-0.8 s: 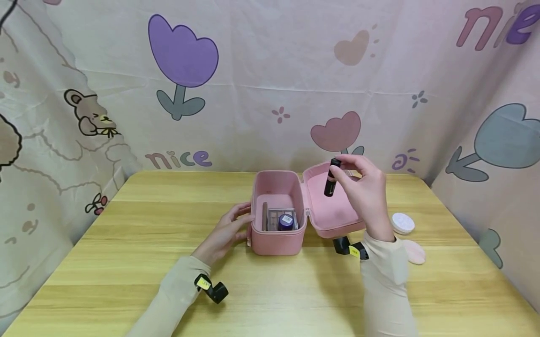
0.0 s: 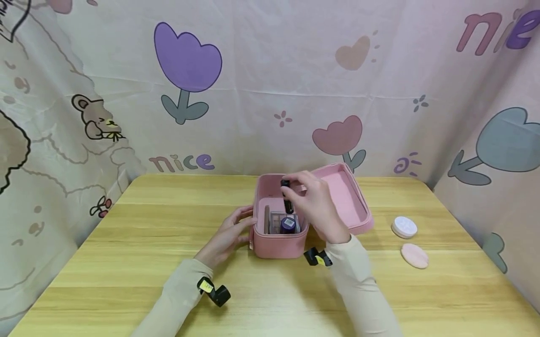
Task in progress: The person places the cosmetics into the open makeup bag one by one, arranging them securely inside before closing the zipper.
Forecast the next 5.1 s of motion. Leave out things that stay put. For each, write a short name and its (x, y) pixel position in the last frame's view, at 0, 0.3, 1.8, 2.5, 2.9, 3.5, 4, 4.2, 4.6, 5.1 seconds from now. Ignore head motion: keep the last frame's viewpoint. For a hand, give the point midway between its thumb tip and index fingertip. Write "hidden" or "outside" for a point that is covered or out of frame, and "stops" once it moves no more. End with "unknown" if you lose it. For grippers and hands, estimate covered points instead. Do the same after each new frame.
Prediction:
black lipstick tube: (287, 197) (274, 204) (263, 223) stops
right hand: (278, 185) (266, 193) (255, 217) (255, 222) (255, 212) (259, 202) (273, 213) (279, 214) (308, 195) (412, 172)

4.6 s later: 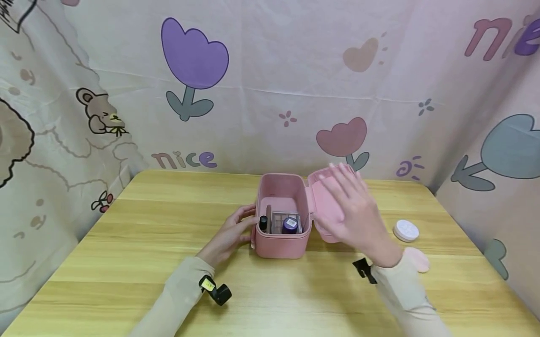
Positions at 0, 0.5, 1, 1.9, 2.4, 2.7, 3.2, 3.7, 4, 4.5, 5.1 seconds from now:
pink powder puff: (417, 259) (417, 259) (417, 259) (417, 259) (417, 259) (417, 258) (417, 258) (414, 257) (413, 257) (414, 246) (414, 231)
right hand: (314, 195) (418, 175) (454, 183) (426, 240) (418, 253) (414, 257) (411, 257) (408, 257) (405, 259) unknown

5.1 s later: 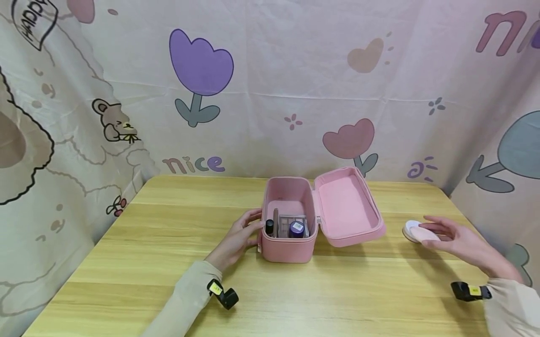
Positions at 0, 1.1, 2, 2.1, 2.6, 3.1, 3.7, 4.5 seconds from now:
pink powder puff: (424, 235) (406, 223) (403, 217) (402, 217) (395, 218) (384, 215) (363, 206) (341, 193)
right hand: (422, 230) (403, 220) (401, 216) (399, 217) (392, 218) (381, 216) (357, 208) (332, 195)

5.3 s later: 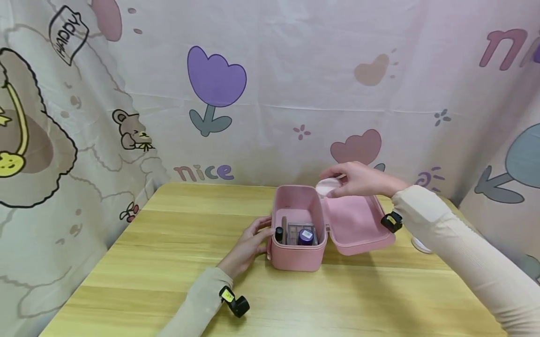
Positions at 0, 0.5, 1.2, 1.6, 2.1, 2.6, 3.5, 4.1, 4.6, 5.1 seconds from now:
pink powder puff: (328, 187) (311, 183) (304, 196) (300, 197) (300, 219) stops
right hand: (320, 189) (305, 183) (296, 198) (292, 200) (295, 199) (296, 195) (322, 163) (387, 170) (434, 195) (443, 215)

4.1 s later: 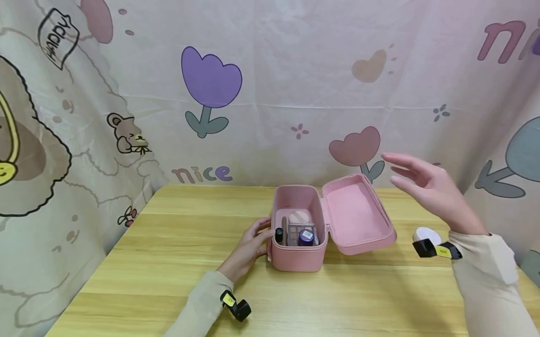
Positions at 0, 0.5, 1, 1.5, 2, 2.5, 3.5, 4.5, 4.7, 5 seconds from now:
round white compact: (428, 238) (428, 238) (428, 238) (428, 238) (429, 238) (428, 237) (437, 229) (421, 210) stops
right hand: (386, 169) (434, 192) (444, 212) (439, 227) (429, 229) (426, 232) (430, 223) (414, 207) (412, 207) (409, 206)

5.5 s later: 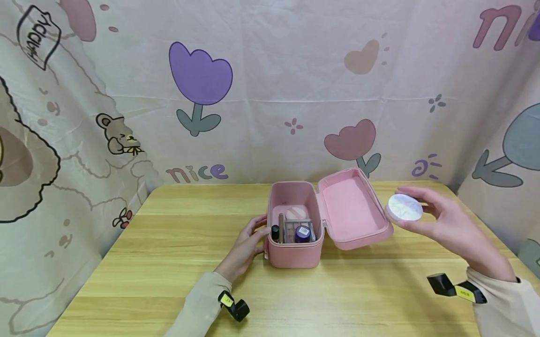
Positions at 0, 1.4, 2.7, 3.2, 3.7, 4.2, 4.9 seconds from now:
round white compact: (404, 210) (357, 222) (327, 187) (312, 191) (303, 196) (299, 197) (297, 198)
right hand: (396, 207) (349, 225) (319, 190) (303, 192) (295, 200) (290, 200) (290, 202)

